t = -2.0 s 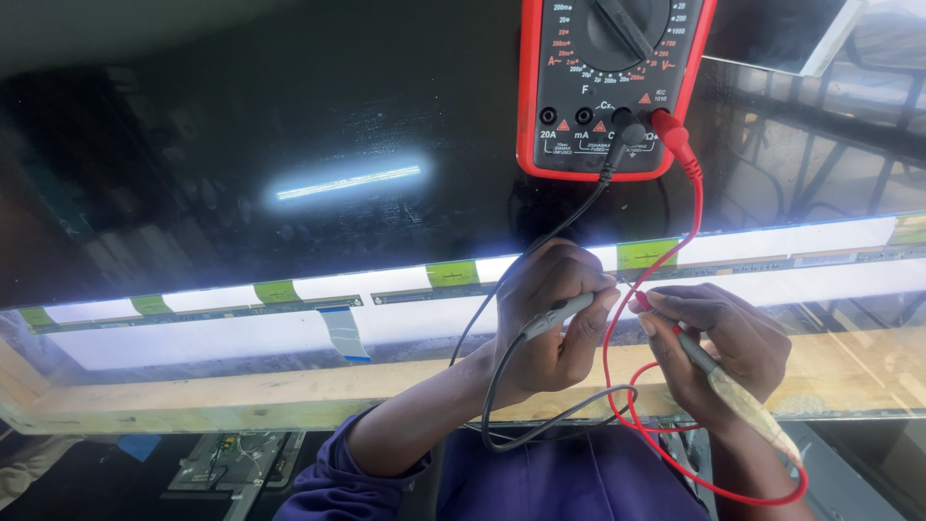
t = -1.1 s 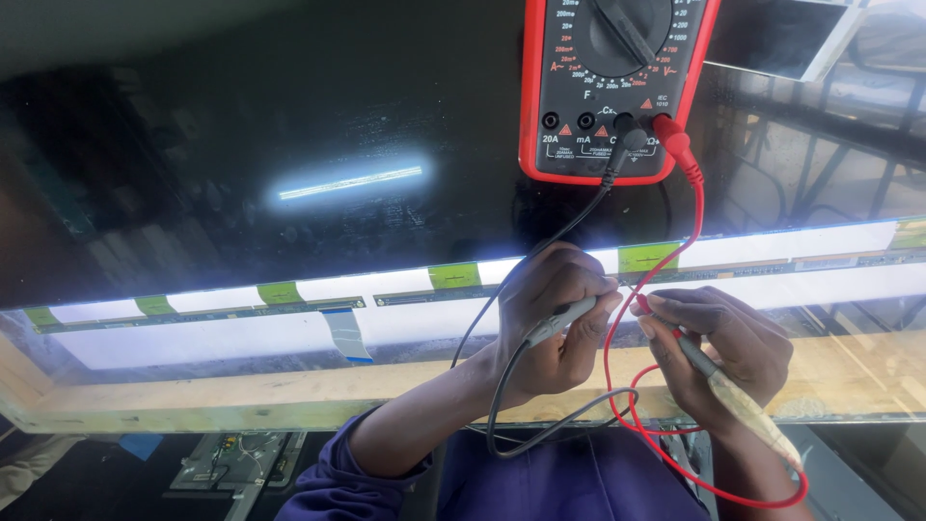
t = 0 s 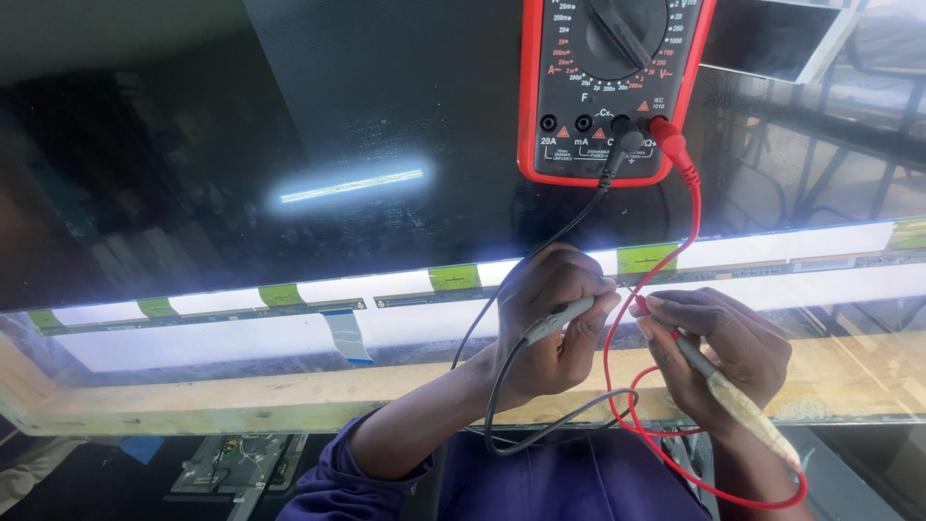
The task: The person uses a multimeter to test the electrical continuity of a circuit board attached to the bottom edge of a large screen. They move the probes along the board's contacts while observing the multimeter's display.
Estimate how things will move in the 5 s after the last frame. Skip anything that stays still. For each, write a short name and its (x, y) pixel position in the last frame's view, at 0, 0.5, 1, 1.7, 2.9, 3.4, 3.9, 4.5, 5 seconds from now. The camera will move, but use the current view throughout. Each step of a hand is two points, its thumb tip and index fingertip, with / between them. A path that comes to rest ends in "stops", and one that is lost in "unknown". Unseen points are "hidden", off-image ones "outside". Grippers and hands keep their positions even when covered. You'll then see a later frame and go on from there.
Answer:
grey multimeter probe with black lead: (563, 317) (564, 317) (563, 315) (564, 316) (567, 316) (568, 317) (568, 317) (567, 318) (570, 374)
taped multimeter probe with red lead: (716, 381) (718, 384) (723, 381) (722, 381) (724, 381) (727, 384) (727, 384) (728, 383) (749, 400)
left hand: (606, 294)/(602, 297) (606, 295)/(602, 297) (605, 297)/(605, 297) (608, 293)/(608, 294) (612, 295)/(611, 295) (614, 297)/(614, 295) (614, 296)/(614, 295) (616, 296)/(611, 297) (613, 349)/(609, 350)
right hand: (642, 316)/(654, 310) (641, 317)/(654, 309) (658, 313)/(664, 308) (653, 313)/(659, 309) (653, 312)/(657, 309) (662, 314)/(664, 309) (658, 314)/(662, 308) (656, 314)/(659, 307) (671, 328)/(677, 315)

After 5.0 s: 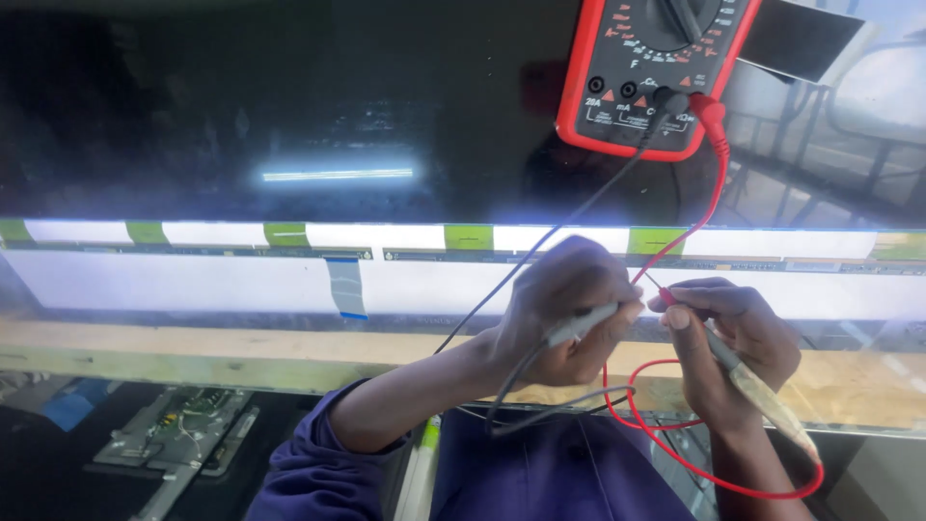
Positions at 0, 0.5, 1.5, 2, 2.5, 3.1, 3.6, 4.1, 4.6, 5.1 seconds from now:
grey multimeter probe with black lead: (584, 323) (474, 376) (492, 346) (493, 347) (496, 349) (499, 357) (498, 356) (481, 332) stops
taped multimeter probe with red lead: (739, 375) (797, 412) (710, 338) (676, 334) (670, 331) (660, 335) stops
left hand: (632, 299)/(625, 303) (519, 343)/(523, 332) (533, 300)/(520, 289) (537, 301)/(519, 288) (543, 302)/(525, 292) (542, 306)/(530, 297) (546, 306)/(536, 298) (523, 294)/(522, 278) (525, 292)/(526, 283) (524, 291)/(533, 287)
right hand: (674, 303)/(679, 294) (705, 342)/(715, 326) (639, 284)/(662, 275) (606, 287)/(616, 278) (600, 284)/(611, 282) (593, 288)/(602, 289) (592, 288)/(598, 288) (593, 287)/(604, 291) (595, 289)/(605, 289) (586, 288)/(592, 291)

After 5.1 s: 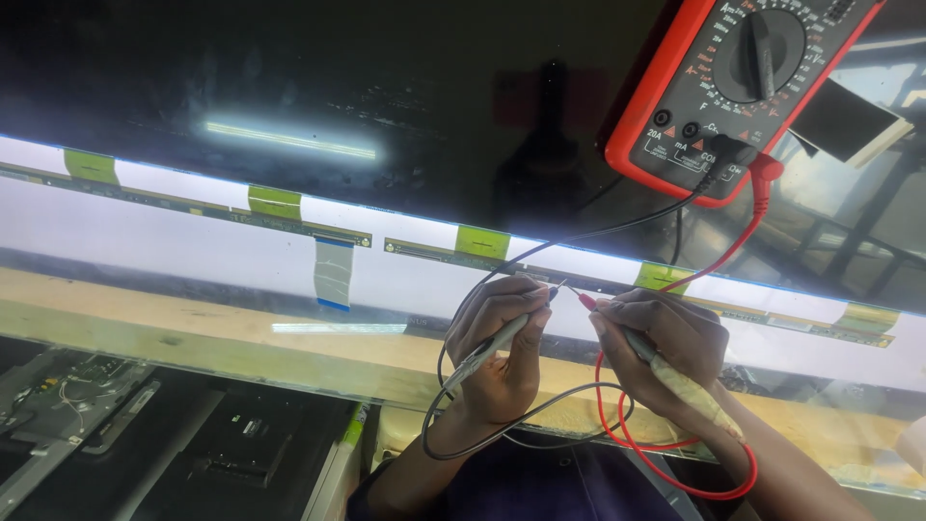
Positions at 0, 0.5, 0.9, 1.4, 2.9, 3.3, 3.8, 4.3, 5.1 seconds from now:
grey multimeter probe with black lead: (492, 346) (494, 348) (486, 393) (348, 351) (406, 314) (410, 313) stops
taped multimeter probe with red lead: (661, 368) (663, 367) (676, 364) (585, 400) (551, 369) stops
left hand: (540, 304)/(547, 301) (541, 306)/(548, 302) (529, 353)/(532, 345) (407, 327)/(406, 302) (463, 295)/(461, 272) (468, 293)/(465, 269) (473, 294)/(467, 271) (474, 296)/(471, 278) (472, 298)/(471, 278)
right hand: (594, 309)/(599, 314) (594, 309)/(602, 313) (609, 299)/(615, 307) (550, 335)/(568, 309) (525, 289)/(528, 299) (520, 287)/(521, 300) stops

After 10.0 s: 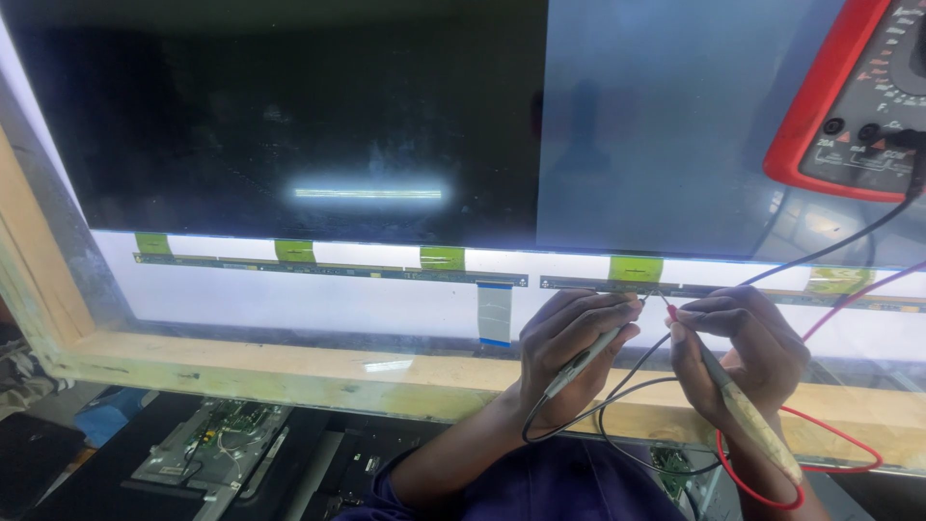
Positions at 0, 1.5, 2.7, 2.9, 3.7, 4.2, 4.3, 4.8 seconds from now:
grey multimeter probe with black lead: (587, 355) (621, 418) (713, 372) stops
taped multimeter probe with red lead: (731, 392) (687, 425) (583, 379) (584, 374) (583, 372) (586, 370) (584, 371) (578, 369)
left hand: (640, 327)/(637, 316) (661, 425)/(676, 339) (620, 330)/(618, 321) (625, 326)/(618, 317) stops
right hand: (682, 311)/(682, 323) (641, 368)/(676, 370) (667, 319)/(671, 312) (667, 318)/(667, 316) (667, 315)/(666, 315) (666, 314)/(658, 315) (669, 315)/(664, 315) (672, 322)/(673, 324)

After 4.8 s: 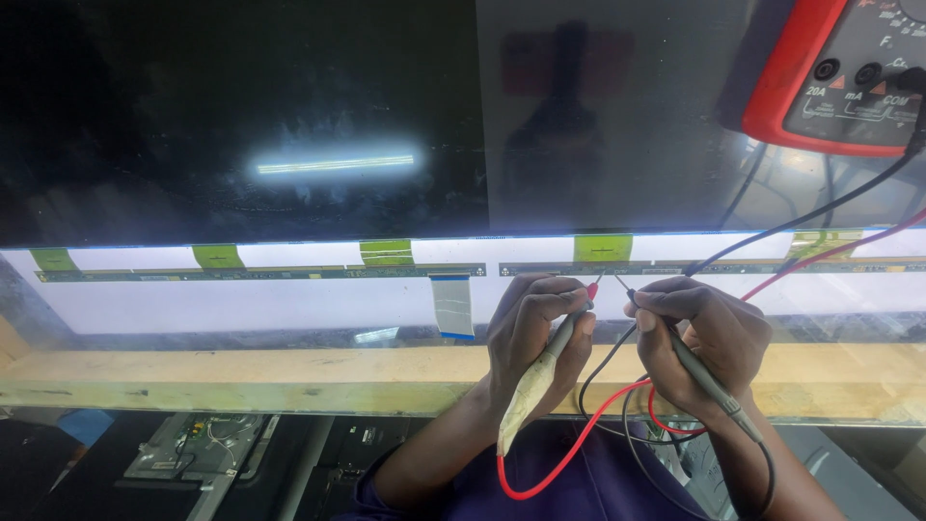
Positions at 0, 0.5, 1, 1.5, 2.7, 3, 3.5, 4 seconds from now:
left hand: (589, 316)/(584, 301) (598, 314)/(590, 300) (596, 312)/(594, 304) (596, 309)/(595, 304) (598, 310)/(594, 301) (602, 314)/(595, 304) (610, 312)/(597, 302) (609, 309)/(601, 304)

